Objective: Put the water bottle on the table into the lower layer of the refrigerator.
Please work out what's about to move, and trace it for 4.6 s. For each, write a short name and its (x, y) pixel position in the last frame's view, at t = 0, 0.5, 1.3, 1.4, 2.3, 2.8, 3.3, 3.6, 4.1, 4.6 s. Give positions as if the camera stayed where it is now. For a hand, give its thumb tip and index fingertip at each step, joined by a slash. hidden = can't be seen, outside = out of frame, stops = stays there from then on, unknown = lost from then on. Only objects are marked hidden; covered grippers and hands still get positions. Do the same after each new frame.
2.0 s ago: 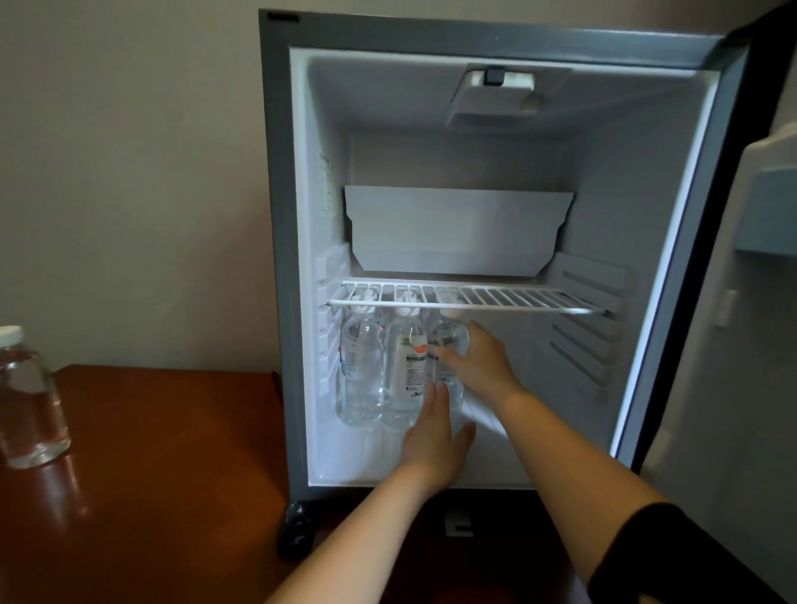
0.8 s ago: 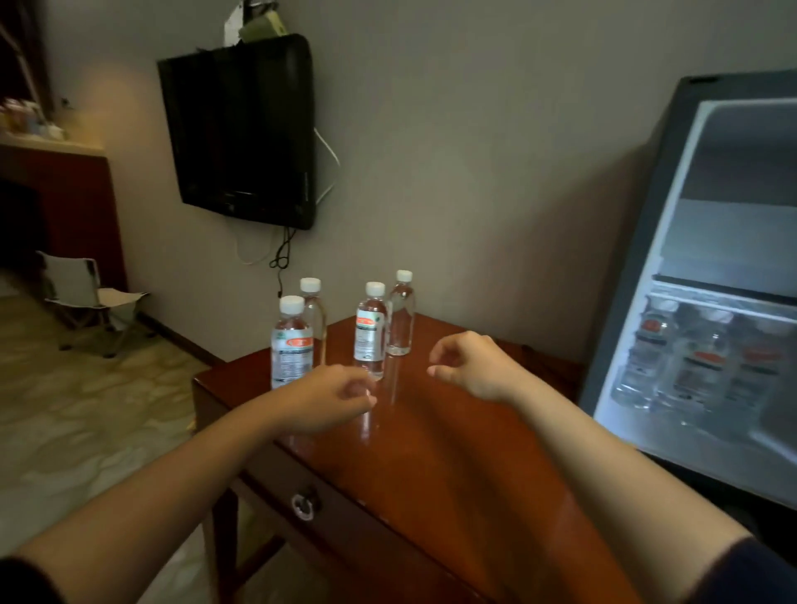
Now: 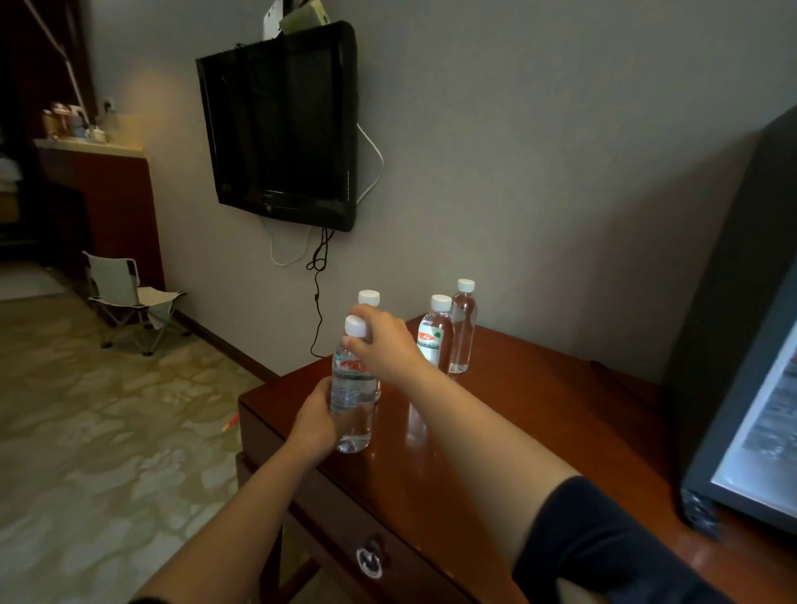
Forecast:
clear water bottle with white cap: (352, 387) (396, 428) outside outside outside outside outside outside stops
left hand: (370, 408)/(352, 384) (413, 459)/(397, 426) outside outside outside outside outside outside outside (584, 412)/(567, 419)
right hand: (346, 337)/(348, 322) (384, 372)/(387, 350) outside outside outside outside outside outside outside (631, 379)/(645, 385)

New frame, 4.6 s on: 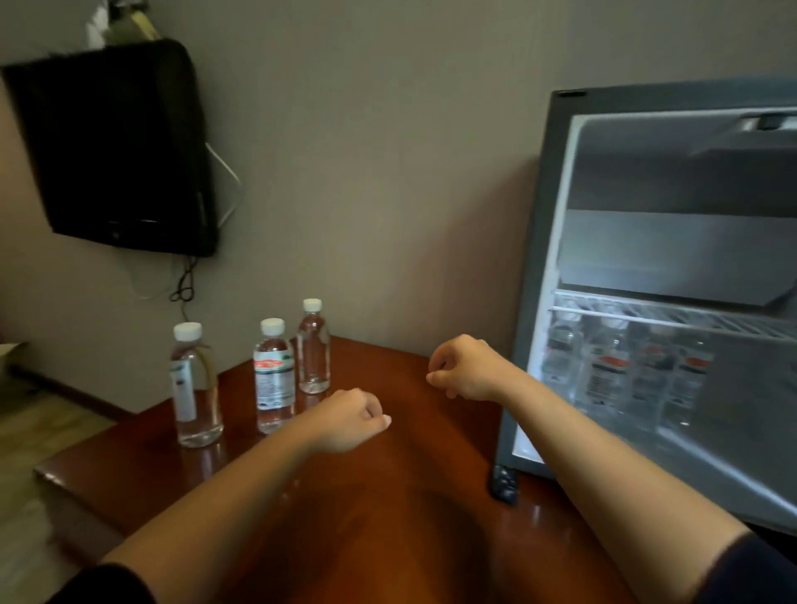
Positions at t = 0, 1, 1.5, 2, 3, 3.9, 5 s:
clear water bottle with white cap: (274, 377) (270, 377) (276, 406) (402, 421) (708, 414) (702, 387) (710, 391)
left hand: (391, 415)/(384, 423) (298, 388)/(275, 370) (304, 425)/(285, 397) (425, 452)/(408, 416) (709, 456)/(706, 412) (746, 456)/(685, 396) (560, 453)/(546, 456)
right hand: (426, 378)/(432, 382) (258, 345)/(263, 322) (264, 370)/(268, 346) (391, 392)/(408, 327) (684, 398)/(687, 382) (687, 358)/(692, 349) (583, 406)/(584, 407)

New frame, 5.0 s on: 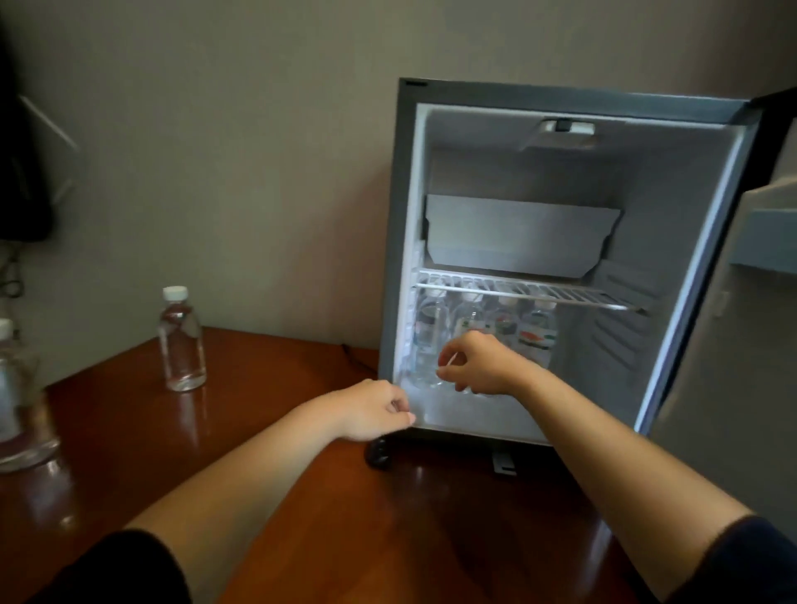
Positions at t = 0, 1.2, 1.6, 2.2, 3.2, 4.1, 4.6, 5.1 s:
clear water bottle with white cap: (182, 340) (178, 339) (184, 341) (181, 365) (360, 427) (558, 383) (578, 363) (572, 356)
left hand: (417, 413)/(409, 419) (179, 356)/(147, 334) (200, 345)/(177, 341) (199, 370)/(177, 363) (383, 448)/(371, 406) (555, 414)/(533, 372) (582, 410)/(559, 361) (530, 403)/(543, 351)
right hand: (438, 370)/(440, 371) (178, 321)/(182, 291) (174, 303)/(178, 291) (165, 326)/(172, 310) (345, 419)/(356, 376) (541, 365)/(558, 344) (559, 351)/(579, 340) (559, 332)/(575, 328)

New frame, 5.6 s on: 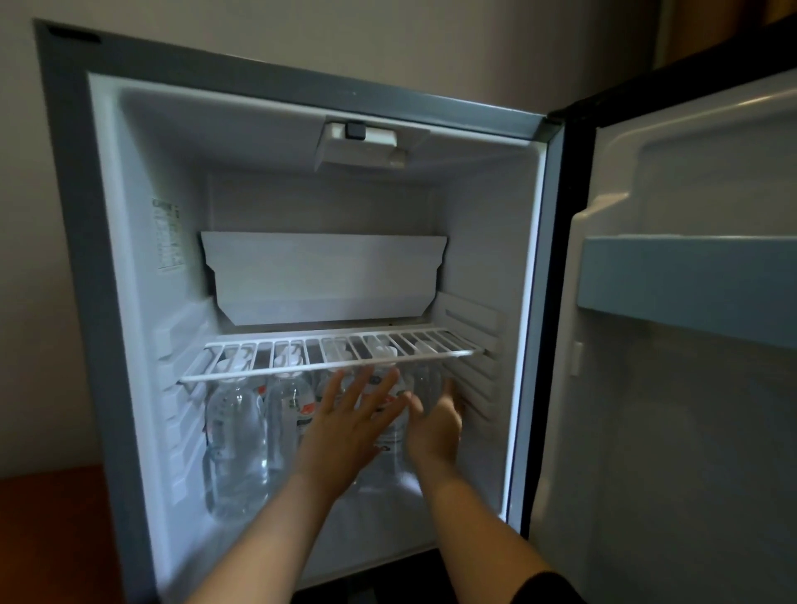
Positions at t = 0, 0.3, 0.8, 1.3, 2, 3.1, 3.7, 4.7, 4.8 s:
left hand: (362, 477)/(393, 399) (349, 493)/(390, 403) (345, 508)/(391, 401) (368, 468)/(400, 382) outside/(154, 574) unknown
right hand: (415, 396)/(446, 379) (413, 428)/(438, 414) (416, 417)/(427, 410) (431, 407)/(414, 411) (233, 507)/(229, 521) unknown

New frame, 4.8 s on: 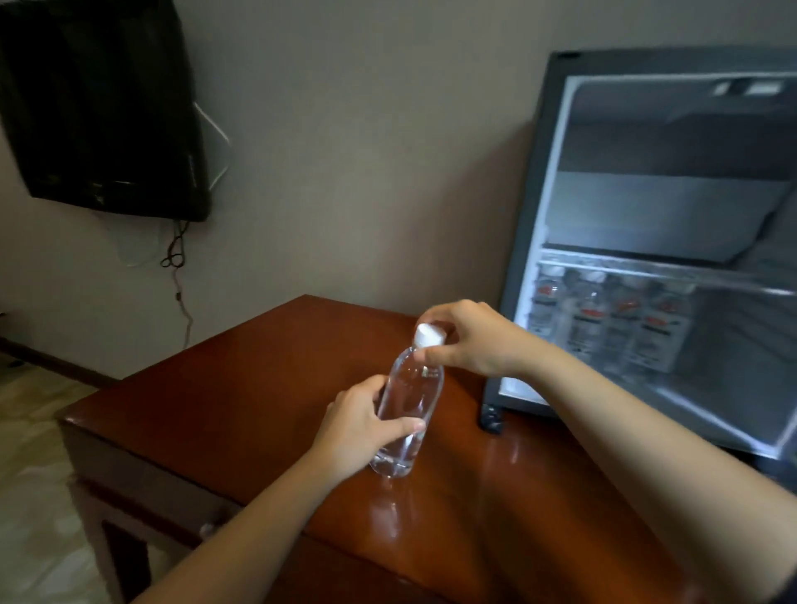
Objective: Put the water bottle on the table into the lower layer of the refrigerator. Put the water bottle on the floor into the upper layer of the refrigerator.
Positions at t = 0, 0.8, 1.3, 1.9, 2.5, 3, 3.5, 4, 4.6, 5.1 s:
clear water bottle with white cap: (408, 401) (685, 361) (705, 347) (707, 349) (709, 341) (712, 339) (717, 345) stops
left hand: (430, 426)/(411, 399) (686, 389)/(656, 350) (711, 390)/(674, 344) (711, 402)/(679, 347) (720, 408)/(707, 360) (701, 404)/(695, 366) (593, 398)/(583, 400) (395, 471)/(390, 469) outside outside
right hand: (410, 356)/(415, 342) (670, 322)/(694, 328) (700, 311)/(716, 311) (690, 335)/(714, 328) (695, 320)/(715, 324) (710, 323)/(721, 324) (636, 370)/(636, 379) (453, 464)/(449, 462) outside outside

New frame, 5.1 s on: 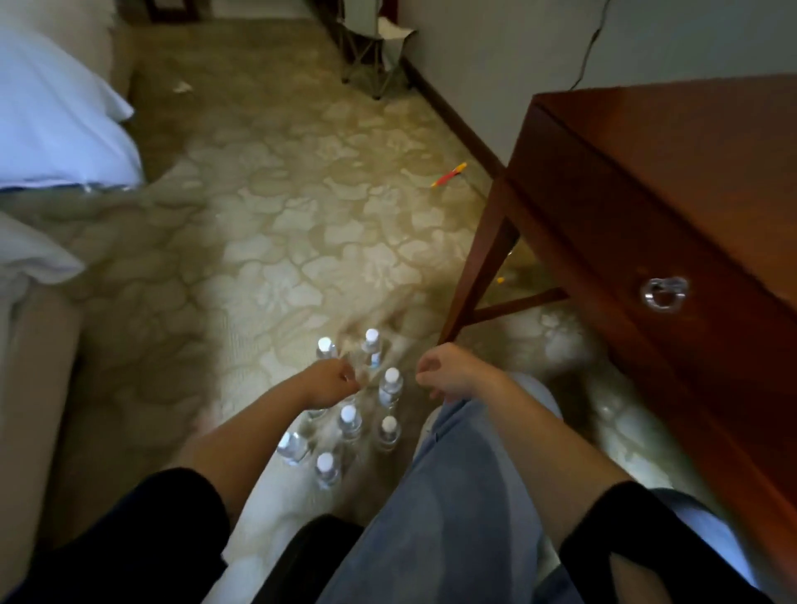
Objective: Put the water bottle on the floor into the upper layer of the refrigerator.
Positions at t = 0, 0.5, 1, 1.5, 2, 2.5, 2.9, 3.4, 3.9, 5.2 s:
clear water bottle with white cap: (327, 471) (327, 471) (330, 463) (325, 447) (356, 368) (615, 273) outside hidden hidden hidden
left hand: (360, 383)/(352, 388) (324, 443)/(315, 443) (336, 458)/(316, 453) (328, 442)/(315, 422) (369, 348)/(360, 336) (732, 158)/(704, 155) unknown
right hand: (418, 375)/(420, 379) (363, 396)/(362, 399) (353, 390)/(353, 396) (365, 388)/(366, 394) (379, 367)/(378, 334) (583, 261)/(613, 180) outside unknown

